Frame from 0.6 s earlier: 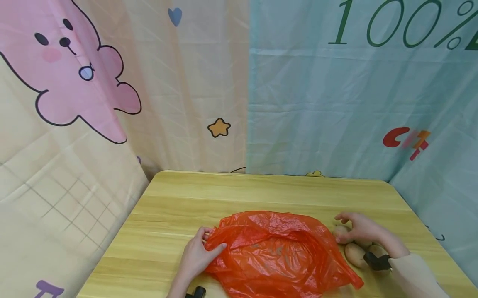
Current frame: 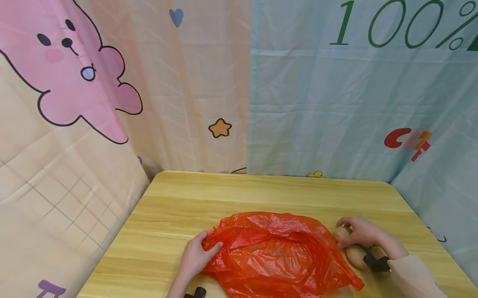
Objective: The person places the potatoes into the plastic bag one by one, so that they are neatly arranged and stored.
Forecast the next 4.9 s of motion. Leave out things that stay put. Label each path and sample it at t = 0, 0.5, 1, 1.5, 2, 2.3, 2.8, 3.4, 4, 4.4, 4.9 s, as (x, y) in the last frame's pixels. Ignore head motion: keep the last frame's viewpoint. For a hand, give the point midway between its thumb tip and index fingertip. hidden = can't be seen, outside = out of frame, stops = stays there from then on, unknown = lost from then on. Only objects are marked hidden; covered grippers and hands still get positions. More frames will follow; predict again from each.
small round potato: (342, 235) (343, 235) (343, 235) (343, 235) (343, 234) (345, 232) (345, 228) (343, 224) (341, 222) (337, 220) (330, 220)
right hand: (338, 238) (338, 239) (338, 239) (338, 239) (338, 236) (338, 234) (338, 228) (337, 224) (333, 222) (330, 220) (322, 222)

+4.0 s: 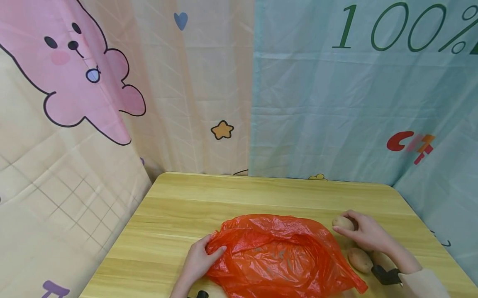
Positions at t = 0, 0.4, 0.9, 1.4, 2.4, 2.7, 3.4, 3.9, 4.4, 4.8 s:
small round potato: (344, 224) (340, 222) (334, 222) (326, 223) (310, 226) (304, 226) (289, 233) (277, 237) (270, 240) (266, 242)
right hand: (336, 224) (332, 223) (325, 225) (317, 226) (301, 230) (296, 231) (281, 238) (270, 244) (264, 246) (260, 248)

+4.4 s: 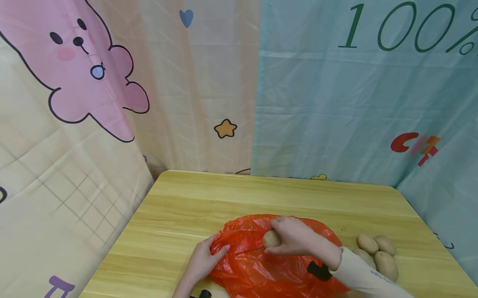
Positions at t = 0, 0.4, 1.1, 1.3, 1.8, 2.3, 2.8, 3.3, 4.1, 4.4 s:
small round potato: (273, 240) (268, 242) (269, 247) stops
right hand: (267, 246) (263, 248) (263, 252) (263, 253) stops

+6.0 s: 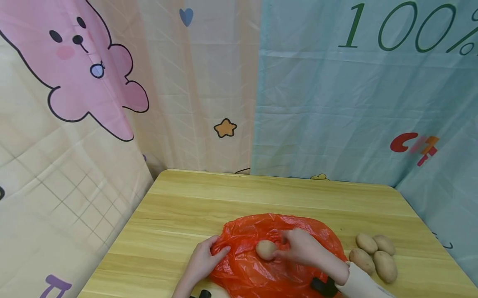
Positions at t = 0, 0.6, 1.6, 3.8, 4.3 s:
right hand: (275, 254) (294, 239) (330, 219) (359, 241) (357, 242)

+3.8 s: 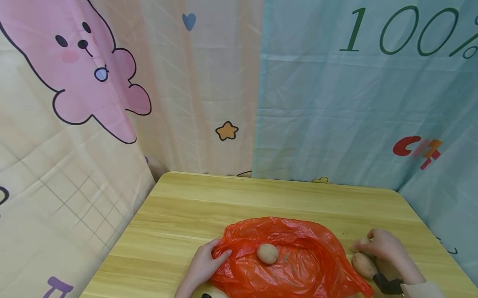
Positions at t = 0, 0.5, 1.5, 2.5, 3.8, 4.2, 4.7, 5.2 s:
small oval potato: (362, 246) (362, 246) (362, 245) (363, 244) (363, 243) (364, 242) (363, 239) (362, 235)
right hand: (362, 245) (360, 246) (358, 245) (358, 244) (359, 243) (360, 241) (360, 239) (358, 235)

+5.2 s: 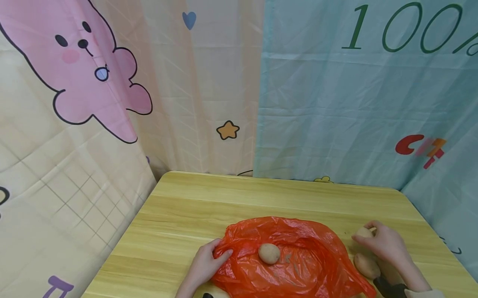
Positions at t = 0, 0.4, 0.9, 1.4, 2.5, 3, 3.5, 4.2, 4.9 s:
small oval potato: (364, 235) (363, 233) (357, 230) (352, 229) (334, 232) (320, 232) (308, 236) (295, 244) (293, 250)
right hand: (360, 235) (358, 232) (350, 230) (345, 229) (325, 234) (310, 235) (300, 240) (289, 249) (288, 256)

